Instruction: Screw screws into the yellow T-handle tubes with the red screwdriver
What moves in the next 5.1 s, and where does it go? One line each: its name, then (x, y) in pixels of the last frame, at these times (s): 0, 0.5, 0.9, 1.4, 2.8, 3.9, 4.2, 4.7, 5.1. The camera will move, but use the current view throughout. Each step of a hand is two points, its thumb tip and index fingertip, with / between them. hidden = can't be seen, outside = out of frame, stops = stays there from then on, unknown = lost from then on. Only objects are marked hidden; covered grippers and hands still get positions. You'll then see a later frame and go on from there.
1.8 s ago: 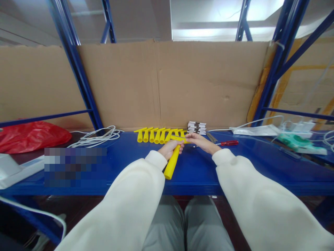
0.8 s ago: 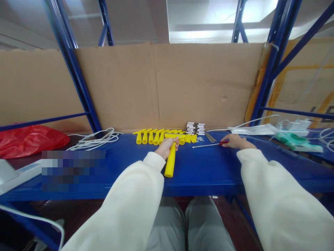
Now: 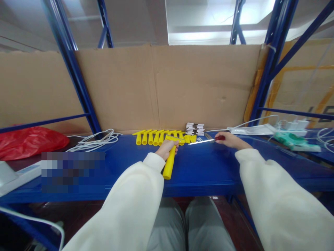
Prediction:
yellow T-handle tube: (170, 159) (171, 159) (171, 159) (171, 159) (162, 159) stops
red-handled screwdriver: (212, 140) (208, 136) (208, 137) (206, 133) (196, 141) (196, 145) stops
left hand: (179, 143)/(178, 142) (180, 144)/(179, 143) (181, 143)/(179, 143) (178, 143)/(178, 143) (166, 147)/(167, 149) (167, 148)/(168, 150) stops
right hand: (213, 141)/(214, 140) (210, 136)/(209, 134) (211, 137)/(209, 136) (212, 132)/(208, 131) (202, 143)/(201, 141) (200, 147)/(202, 144) stops

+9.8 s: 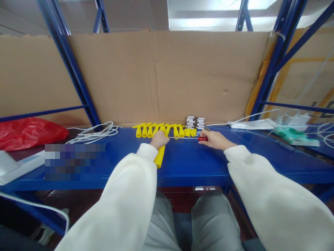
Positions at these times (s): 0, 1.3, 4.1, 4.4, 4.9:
yellow T-handle tube: (161, 151) (162, 151) (168, 151) stops
left hand: (166, 140)/(167, 142) (168, 143)/(170, 145) (178, 143)/(178, 131) stops
right hand: (199, 140)/(200, 138) (201, 143)/(203, 145) unknown

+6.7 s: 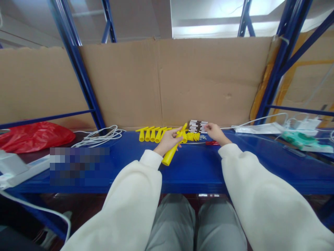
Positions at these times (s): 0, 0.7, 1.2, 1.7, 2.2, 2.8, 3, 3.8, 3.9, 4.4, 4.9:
left hand: (183, 139)/(183, 127) (185, 138)/(180, 130) (184, 140)/(181, 132) (184, 142)/(181, 134) (185, 142)/(182, 135) (185, 142)/(183, 135) (185, 142)/(183, 135) (186, 141)/(187, 132) (186, 140)/(186, 131) (177, 131)/(174, 125) (175, 132)/(172, 127)
right hand: (202, 128)/(200, 129) (205, 139)/(203, 140) (203, 139)/(204, 140) (188, 134)/(190, 137) (184, 134)/(188, 137) (183, 134)/(187, 136) (182, 134)/(188, 136) (185, 131)/(186, 132) (185, 132)/(186, 131) (202, 134)/(203, 132) (205, 146)/(207, 145)

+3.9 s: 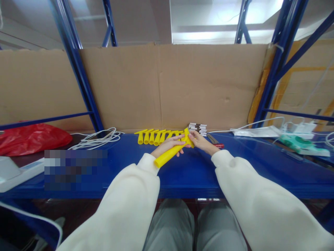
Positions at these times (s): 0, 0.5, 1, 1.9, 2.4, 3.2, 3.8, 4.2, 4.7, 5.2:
yellow T-handle tube: (171, 153) (167, 148) (167, 148) (167, 149) (167, 152) (165, 156) stops
red-handled screwdriver: (204, 146) (204, 146) (202, 146) (207, 140) (205, 137) (202, 137) stops
left hand: (186, 143)/(186, 134) (177, 134)/(174, 128) (175, 135)/(172, 129) (175, 136)/(171, 131) (175, 140)/(169, 133) (177, 144)/(171, 136) (176, 144)/(170, 135) (176, 145)/(169, 136) stops
right hand: (184, 134)/(185, 134) (202, 137)/(202, 134) (204, 149)/(207, 148) (210, 141)/(209, 140) (208, 138)/(208, 137) (205, 139)/(205, 137) (205, 139)/(205, 138) (205, 138)/(204, 137) (202, 143)/(203, 142) (204, 142)/(205, 142)

